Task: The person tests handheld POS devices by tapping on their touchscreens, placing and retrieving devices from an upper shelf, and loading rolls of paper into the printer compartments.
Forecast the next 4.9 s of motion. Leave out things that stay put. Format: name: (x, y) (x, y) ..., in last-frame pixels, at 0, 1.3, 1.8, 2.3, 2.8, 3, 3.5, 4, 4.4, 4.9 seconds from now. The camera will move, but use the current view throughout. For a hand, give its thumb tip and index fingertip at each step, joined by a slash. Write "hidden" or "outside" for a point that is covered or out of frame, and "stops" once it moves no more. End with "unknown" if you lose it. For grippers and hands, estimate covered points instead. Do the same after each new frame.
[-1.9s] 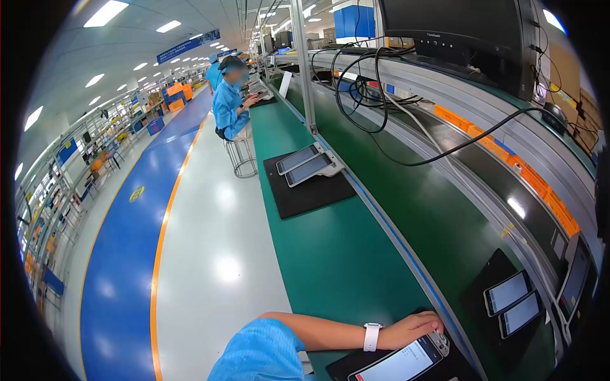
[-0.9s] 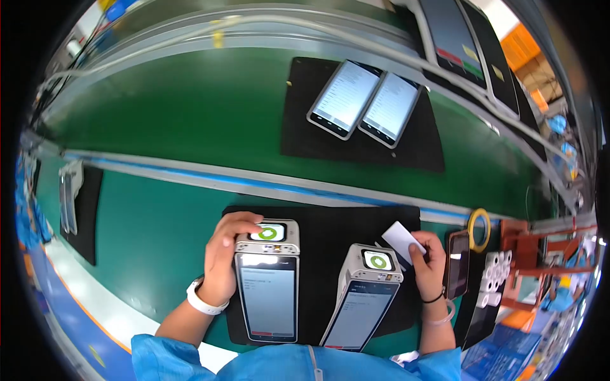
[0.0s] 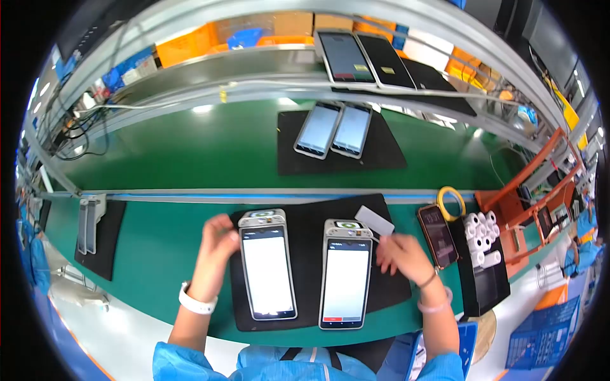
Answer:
white handheld POS terminal: (267, 267) (165, 114) (219, 51) (251, 66) (246, 65) (243, 70) (257, 72) stops
white handheld POS terminal: (346, 276) (415, 108) (362, 50) (392, 74) (386, 74) (389, 75) (407, 79) (405, 78) (408, 80) (408, 83)
left hand: (236, 239)/(231, 220) (119, 227)/(86, 121) (181, 102)/(144, 49) (222, 123)/(169, 51) (217, 126)/(155, 58) (215, 125)/(160, 60) (232, 138)/(163, 60) (226, 143)/(158, 66) (225, 146)/(158, 62) (222, 153)/(159, 67)
right hand: (381, 242)/(380, 257) (437, 252)/(465, 146) (392, 113)/(421, 66) (415, 135)/(438, 89) (421, 140)/(441, 94) (423, 144)/(443, 97) (436, 142)/(452, 100) (435, 148)/(452, 105) (438, 146)/(453, 102) (432, 151)/(453, 105)

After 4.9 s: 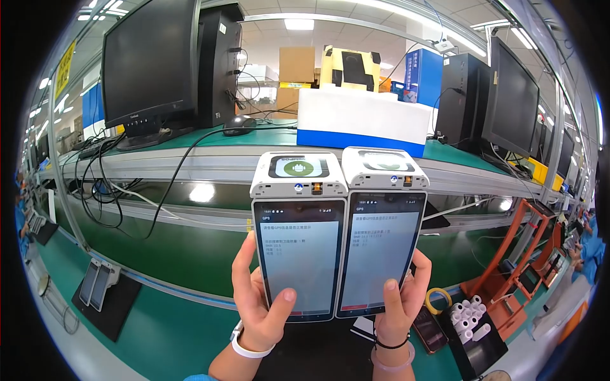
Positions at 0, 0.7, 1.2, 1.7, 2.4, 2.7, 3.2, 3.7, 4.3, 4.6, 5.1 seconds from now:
white handheld POS terminal: (298, 242) (295, 242) (292, 243) (290, 243) (289, 245) (290, 245) (289, 245) (287, 242) (291, 236) (295, 235) (259, 247)
left hand: (291, 287)/(249, 232) (287, 287)/(242, 232) (284, 289)/(240, 232) (280, 290)/(235, 234) (284, 290)/(232, 235) (285, 290)/(232, 236) (285, 290)/(232, 238) (286, 292)/(233, 247) (292, 292)/(246, 262) (293, 289)/(253, 261) (253, 268)/(234, 236)
right hand: (389, 280)/(405, 249) (387, 281)/(404, 250) (386, 282)/(404, 252) (387, 283)/(402, 254) (390, 285)/(405, 255) (391, 285)/(406, 255) (390, 287)/(407, 256) (378, 291)/(404, 262) (362, 295)/(394, 271) (365, 291)/(396, 267) (399, 276)/(410, 247)

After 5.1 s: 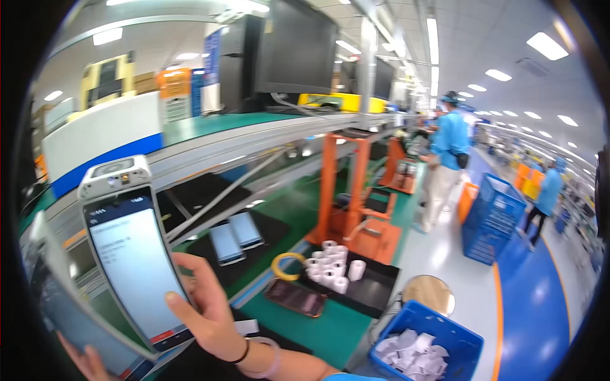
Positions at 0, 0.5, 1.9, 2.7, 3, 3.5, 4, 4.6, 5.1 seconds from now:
white handheld POS terminal: (81, 319) hidden (78, 306) (80, 304) (82, 304) (80, 304) (82, 305) stops
white handheld POS terminal: (133, 259) (259, 204) (179, 239) (164, 227) (164, 236) (159, 227) (163, 222) (168, 221) (183, 212)
right hand: (171, 295)/(172, 256) (269, 239)/(286, 213) (203, 279)/(211, 235) (211, 256)/(172, 249) (189, 273)/(175, 237) (173, 286)/(184, 227) (174, 278)/(185, 223) (180, 292)/(194, 218) (194, 283)/(208, 211)

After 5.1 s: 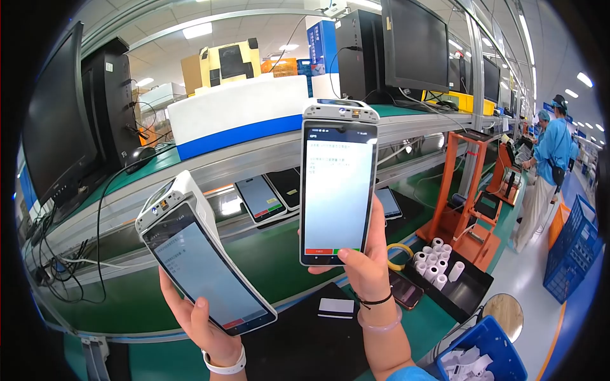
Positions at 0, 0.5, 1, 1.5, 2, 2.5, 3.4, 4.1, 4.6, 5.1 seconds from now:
white handheld POS terminal: (338, 185) (380, 172) (375, 174) (361, 176) (366, 176) (356, 178) (343, 178) (294, 201) (288, 204) (283, 206)
right hand: (340, 249)/(359, 187) (375, 232)/(395, 180) (370, 236)/(391, 181) (361, 240)/(381, 183) (365, 238)/(384, 183) (357, 240)/(374, 183) (349, 241)/(366, 185) (306, 264)/(318, 202) (300, 268)/(310, 205) (296, 267)/(306, 207)

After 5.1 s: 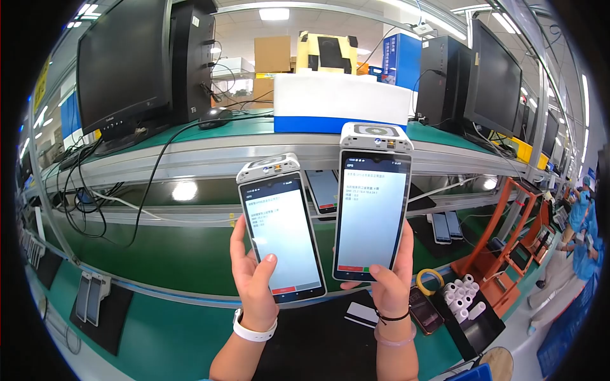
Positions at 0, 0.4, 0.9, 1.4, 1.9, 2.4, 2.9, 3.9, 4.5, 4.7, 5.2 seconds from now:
white handheld POS terminal: (280, 231) (280, 230) (280, 229) (279, 227) (278, 225) (278, 226) (277, 225) (277, 226) (270, 221) (238, 244) (171, 224)
white handheld POS terminal: (373, 205) (357, 212) (341, 219) (342, 218) (343, 214) (344, 214) (345, 213) (346, 213) (345, 212) (336, 217) (253, 243)
left hand: (272, 256)/(245, 216) (273, 256)/(244, 216) (271, 254)/(243, 212) (276, 256)/(239, 213) (277, 258)/(237, 216) (277, 259)/(236, 216) (276, 259)/(235, 217) (276, 260)/(235, 217) (260, 263)/(229, 222) (224, 285)/(202, 250) (155, 241)/(159, 208)
right hand: (372, 265)/(390, 212) (368, 263)/(376, 214) (360, 265)/(360, 216) (356, 265)/(360, 216) (353, 265)/(363, 215) unknown

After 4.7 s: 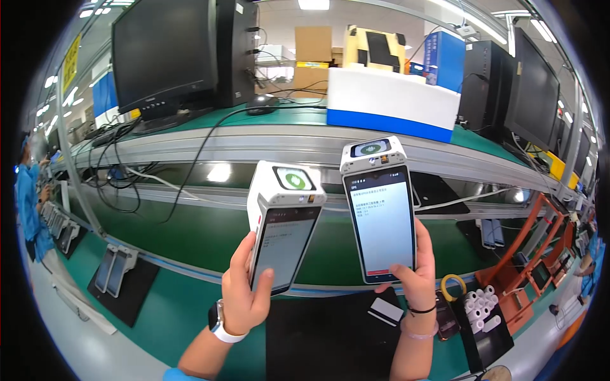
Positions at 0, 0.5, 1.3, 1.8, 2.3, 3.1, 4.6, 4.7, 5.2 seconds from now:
white handheld POS terminal: (283, 231) (212, 206) (232, 180) (235, 179) (231, 184) (228, 178) stops
white handheld POS terminal: (380, 213) (296, 231) (303, 184) stops
left hand: (263, 270)/(246, 234) (193, 221)/(201, 190) (221, 179)/(229, 164) (217, 179)/(229, 163) (218, 184)/(218, 166) (213, 178)/(222, 162) stops
right hand: (392, 266)/(406, 216) (328, 261)/(318, 216) (322, 189)/(310, 169) (329, 191)/(319, 172) (333, 189)/(327, 177) stops

